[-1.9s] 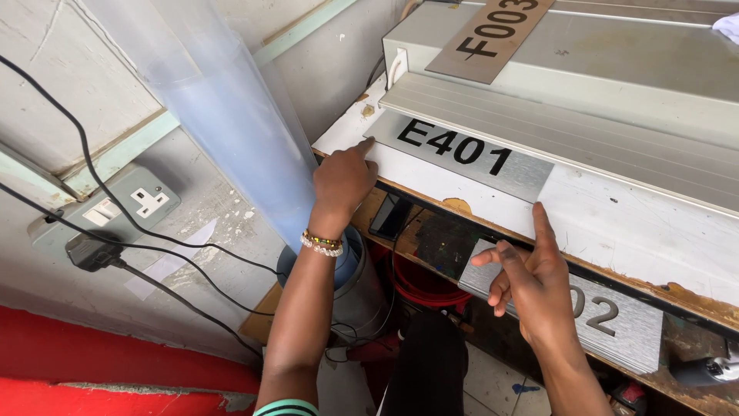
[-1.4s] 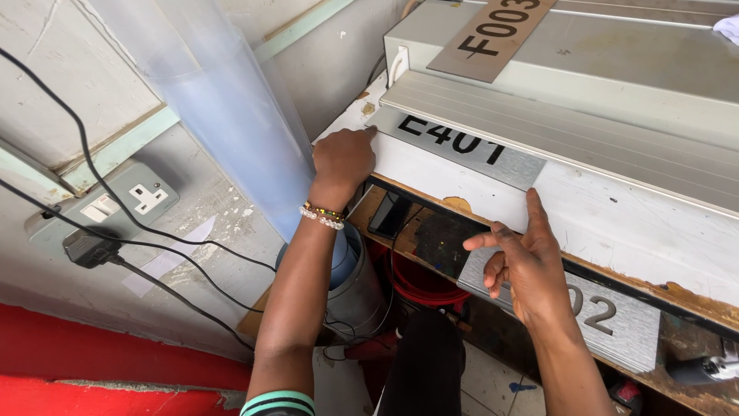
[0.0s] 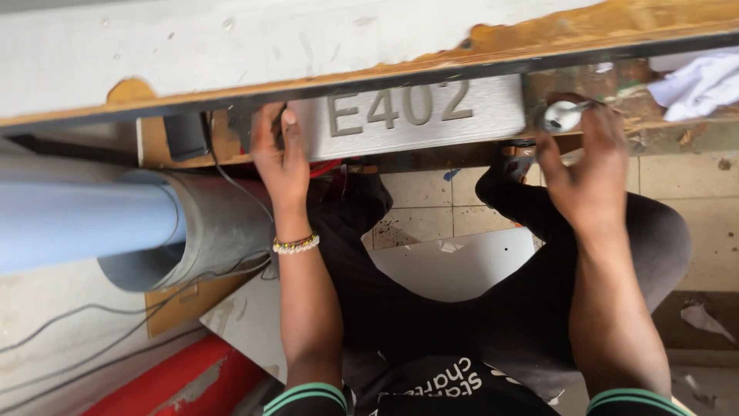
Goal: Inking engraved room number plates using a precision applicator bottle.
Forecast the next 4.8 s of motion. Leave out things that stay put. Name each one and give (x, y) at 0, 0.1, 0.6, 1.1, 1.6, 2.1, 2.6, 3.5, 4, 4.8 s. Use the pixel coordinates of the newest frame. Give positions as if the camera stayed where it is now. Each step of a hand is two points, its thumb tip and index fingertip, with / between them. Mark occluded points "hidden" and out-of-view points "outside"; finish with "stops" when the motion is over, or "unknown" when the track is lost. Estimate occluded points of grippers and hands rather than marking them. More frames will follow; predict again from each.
black ink applicator bottle: (562, 116) (553, 138) (505, 111) (461, 87) (469, 88) (484, 90) (469, 91) hidden hidden (483, 100)
left hand: (286, 115)/(292, 107) (298, 110)/(305, 105) (329, 110)/(326, 85) stops
right hand: (543, 132)/(573, 136) (545, 156)/(558, 110) (514, 43)/(514, 62) (477, 77)/(488, 88) (482, 79)/(489, 85) (496, 87)/(505, 90) (488, 85)/(489, 99) (477, 77)/(484, 74) (489, 76)/(493, 76) (497, 85)/(508, 109)

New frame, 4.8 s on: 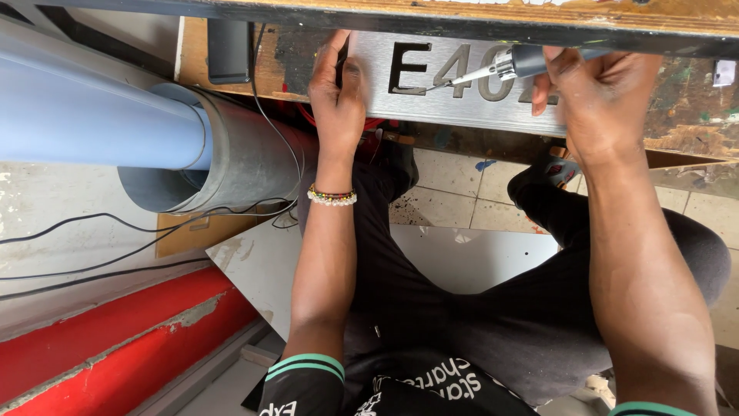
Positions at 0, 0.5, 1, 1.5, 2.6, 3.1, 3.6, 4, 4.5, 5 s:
black ink applicator bottle: (537, 59) (533, 61) (535, 61) (558, 59) (595, 63) (599, 62) (598, 59) (593, 54) (600, 54) (606, 55)
right hand: (549, 46)/(558, 76) (536, 52)/(565, 110) (538, 48)/(584, 111) (574, 51)/(585, 85) (613, 50)/(636, 41) (620, 46)/(630, 57) (613, 48)/(629, 69) (613, 48)/(624, 41) (603, 47)/(604, 62) (625, 43)/(626, 82)

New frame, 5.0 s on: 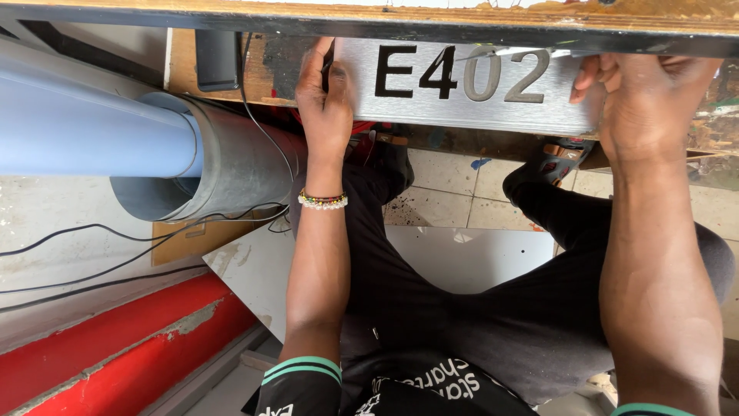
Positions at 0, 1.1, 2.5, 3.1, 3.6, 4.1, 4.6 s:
black ink applicator bottle: (589, 52) hidden (632, 71) (615, 72) (617, 71) (657, 63) (662, 63)
right hand: (607, 40)/(610, 79) (621, 46)/(612, 57) (658, 70)/(657, 94) (633, 65)/(635, 86) (634, 62)/(636, 87) (708, 28)/(662, 53) (687, 47)/(658, 76)

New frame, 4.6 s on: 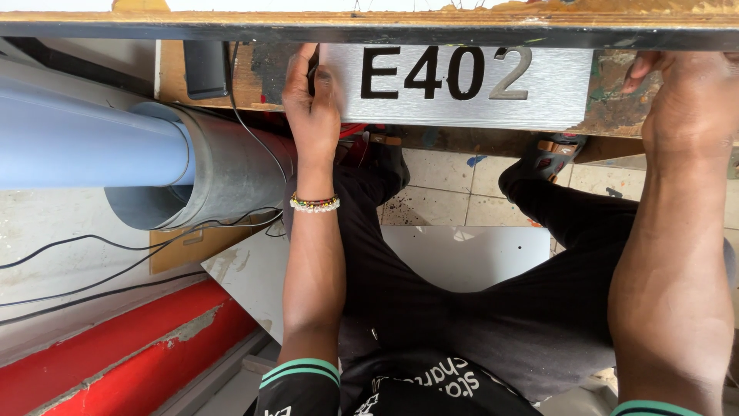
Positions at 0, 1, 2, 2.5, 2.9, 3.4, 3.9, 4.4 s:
black ink applicator bottle: (646, 53) (657, 52) (661, 63) (682, 64) (680, 64) (672, 55) (646, 63) (639, 73)
left hand: (319, 70)/(318, 38) (319, 71)/(316, 40) (319, 70)/(318, 40) (319, 70)/(318, 42) (318, 72)/(317, 42) (319, 73)/(317, 42) (319, 74)/(319, 42) (325, 113)/(312, 82)
right hand: (671, 36)/(643, 65) (707, 27)/(665, 65) (686, 34)/(663, 59) (704, 52)/(676, 92) (707, 40)/(670, 84) outside/(670, 65) (654, 46)/(675, 101) (617, 133)/(627, 107)

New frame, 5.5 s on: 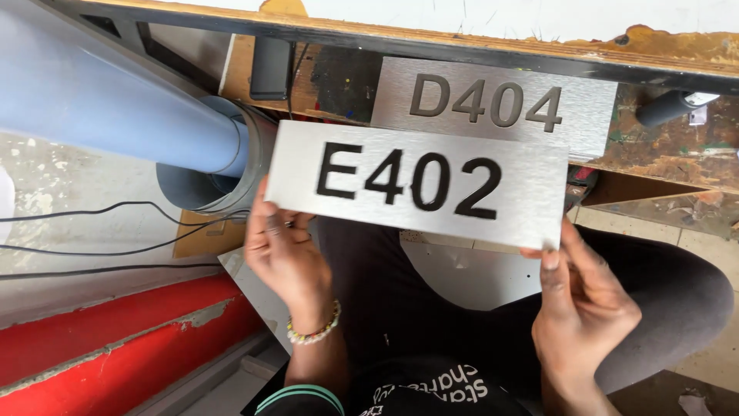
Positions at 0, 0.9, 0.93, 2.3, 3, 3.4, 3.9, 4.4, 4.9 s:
silver E402 number plate: (416, 183) (273, 3) outside (271, 12) stops
black ink applicator bottle: (670, 107) (670, 107) (670, 107) (664, 112) (591, 92) (550, 81) (526, 85) (524, 88) (524, 94)
left hand: (269, 208)/(263, 183) (101, 49)/(114, 19) (98, 45)/(115, 22) (391, 63)/(388, 90) (366, 59)/(388, 64) (354, 57)/(381, 61) stops
right hand: (544, 259)/(574, 225) (421, 72)/(438, 44) (416, 68)/(434, 44) (646, 110)/(648, 102) (664, 39)/(626, 56) (561, 87)/(552, 99) (518, 81)/(524, 117) (514, 80)/(514, 105) (512, 89)/(518, 124)

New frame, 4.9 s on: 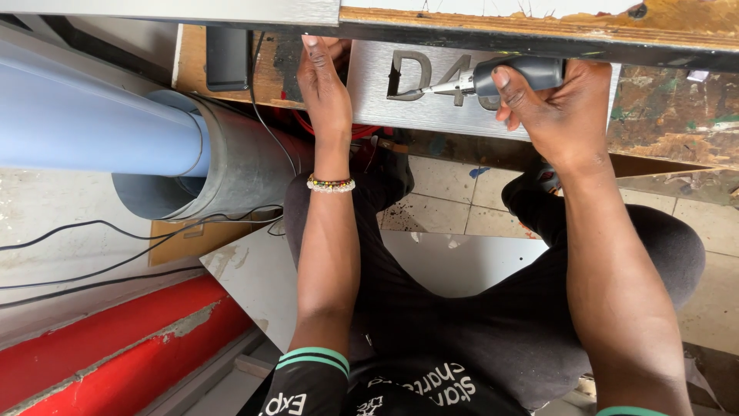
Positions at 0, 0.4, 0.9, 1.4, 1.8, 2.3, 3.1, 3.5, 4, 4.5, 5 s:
black ink applicator bottle: (508, 75) (523, 78) (540, 75) (545, 68) (542, 62) (532, 60) (546, 70) (551, 78) (567, 76) (584, 72) (592, 74)
right hand: (494, 70)/(502, 110) (510, 72)/(515, 107) (530, 65)/(539, 86) (542, 54)/(538, 74) (542, 57)/(539, 83) (528, 51)/(526, 78) (532, 58)/(551, 101) (536, 60)/(541, 117) (554, 60)/(563, 115) (583, 60)/(572, 89) (584, 56)/(596, 98)

